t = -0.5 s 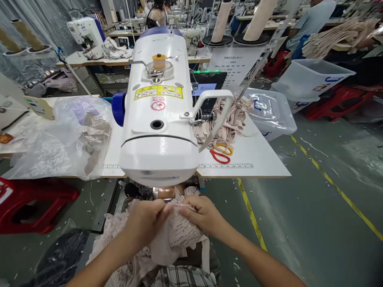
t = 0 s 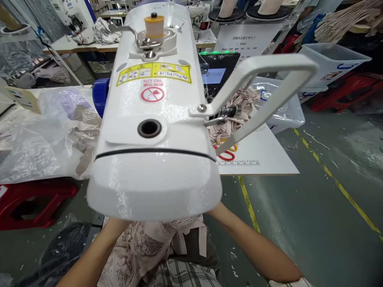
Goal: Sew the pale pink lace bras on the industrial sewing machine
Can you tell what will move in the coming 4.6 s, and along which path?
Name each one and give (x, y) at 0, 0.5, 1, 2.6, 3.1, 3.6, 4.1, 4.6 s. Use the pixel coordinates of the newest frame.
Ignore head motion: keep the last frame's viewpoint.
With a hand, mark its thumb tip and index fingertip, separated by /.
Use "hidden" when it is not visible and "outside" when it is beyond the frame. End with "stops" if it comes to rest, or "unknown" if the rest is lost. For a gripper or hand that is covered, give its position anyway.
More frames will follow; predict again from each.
pale pink lace bra: (165, 231) (159, 228) (169, 214) (162, 226) (163, 223) (168, 209) (181, 207) (171, 219)
left hand: (147, 191)/(144, 194) (146, 192)/(138, 199) (153, 190)/(133, 205) (139, 180)/(136, 190) unknown
right hand: (174, 185)/(186, 196) (177, 222)/(166, 194) (196, 213)/(191, 223) (172, 187)/(179, 192) (176, 190)/(175, 180) (185, 198)/(179, 192) (205, 196)/(201, 192) (172, 198)/(183, 209)

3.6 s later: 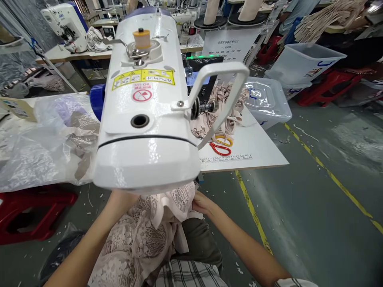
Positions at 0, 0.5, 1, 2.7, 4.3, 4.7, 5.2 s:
pale pink lace bra: (168, 207) (182, 207) (170, 217) (173, 210) hidden hidden hidden
pale pink lace bra: hidden hidden hidden hidden (176, 265) (178, 261) (170, 216)
left hand: (148, 179)/(139, 189) (149, 215)/(153, 205) (155, 194)/(154, 202) (157, 216)/(161, 200) (158, 233)/(150, 242) (184, 235)/(169, 250) (155, 188)/(151, 194)
right hand: (184, 195)/(178, 190) (201, 190)/(197, 187) (171, 195)/(181, 204) (186, 194)/(188, 200) outside (186, 254)/(179, 223) (168, 185)/(177, 194)

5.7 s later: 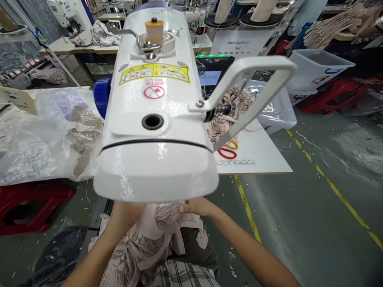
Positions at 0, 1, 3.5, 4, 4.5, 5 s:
pale pink lace bra: (162, 223) (185, 214) (170, 209) (191, 256) (167, 221) (167, 220)
left hand: (149, 190)/(144, 197) (189, 257)/(200, 243) (145, 179)/(139, 185) (184, 243)/(174, 239) (151, 189)/(149, 198) (148, 182)/(151, 183)
right hand: (176, 212)/(167, 197) (212, 245)/(213, 254) (182, 188)/(176, 185) (175, 241)/(174, 243) unknown

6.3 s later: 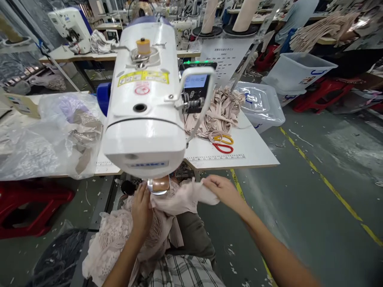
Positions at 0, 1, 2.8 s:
pale pink lace bra: hidden outside (156, 209)
right hand: (202, 180)/(209, 190) outside/(152, 282) (166, 195)/(163, 178)

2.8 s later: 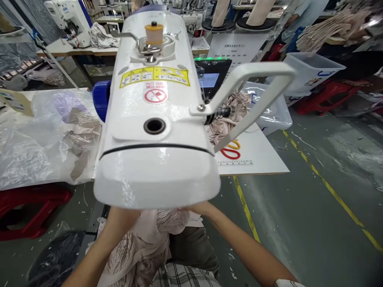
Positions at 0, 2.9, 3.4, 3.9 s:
pale pink lace bra: (159, 225) (162, 221) (158, 211) (171, 198)
right hand: (170, 208)/(165, 186) (169, 189)/(177, 187) (186, 192)/(169, 181) (198, 189)/(190, 185)

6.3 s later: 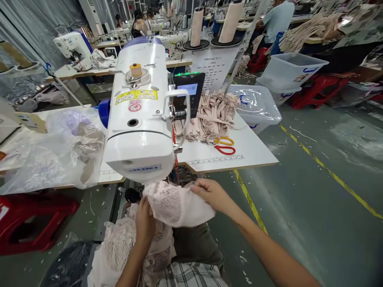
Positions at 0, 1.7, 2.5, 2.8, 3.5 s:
pale pink lace bra: hidden (177, 220) (163, 208) (162, 205) (174, 203)
left hand: (153, 210)/(155, 194) (181, 219)/(171, 235) (150, 185)/(147, 188) (145, 184)/(142, 191) (142, 185)/(138, 192)
right hand: (193, 185)/(200, 193) (179, 238)/(172, 217) (163, 179)/(171, 183) (171, 205)/(164, 197) (198, 200)/(193, 209)

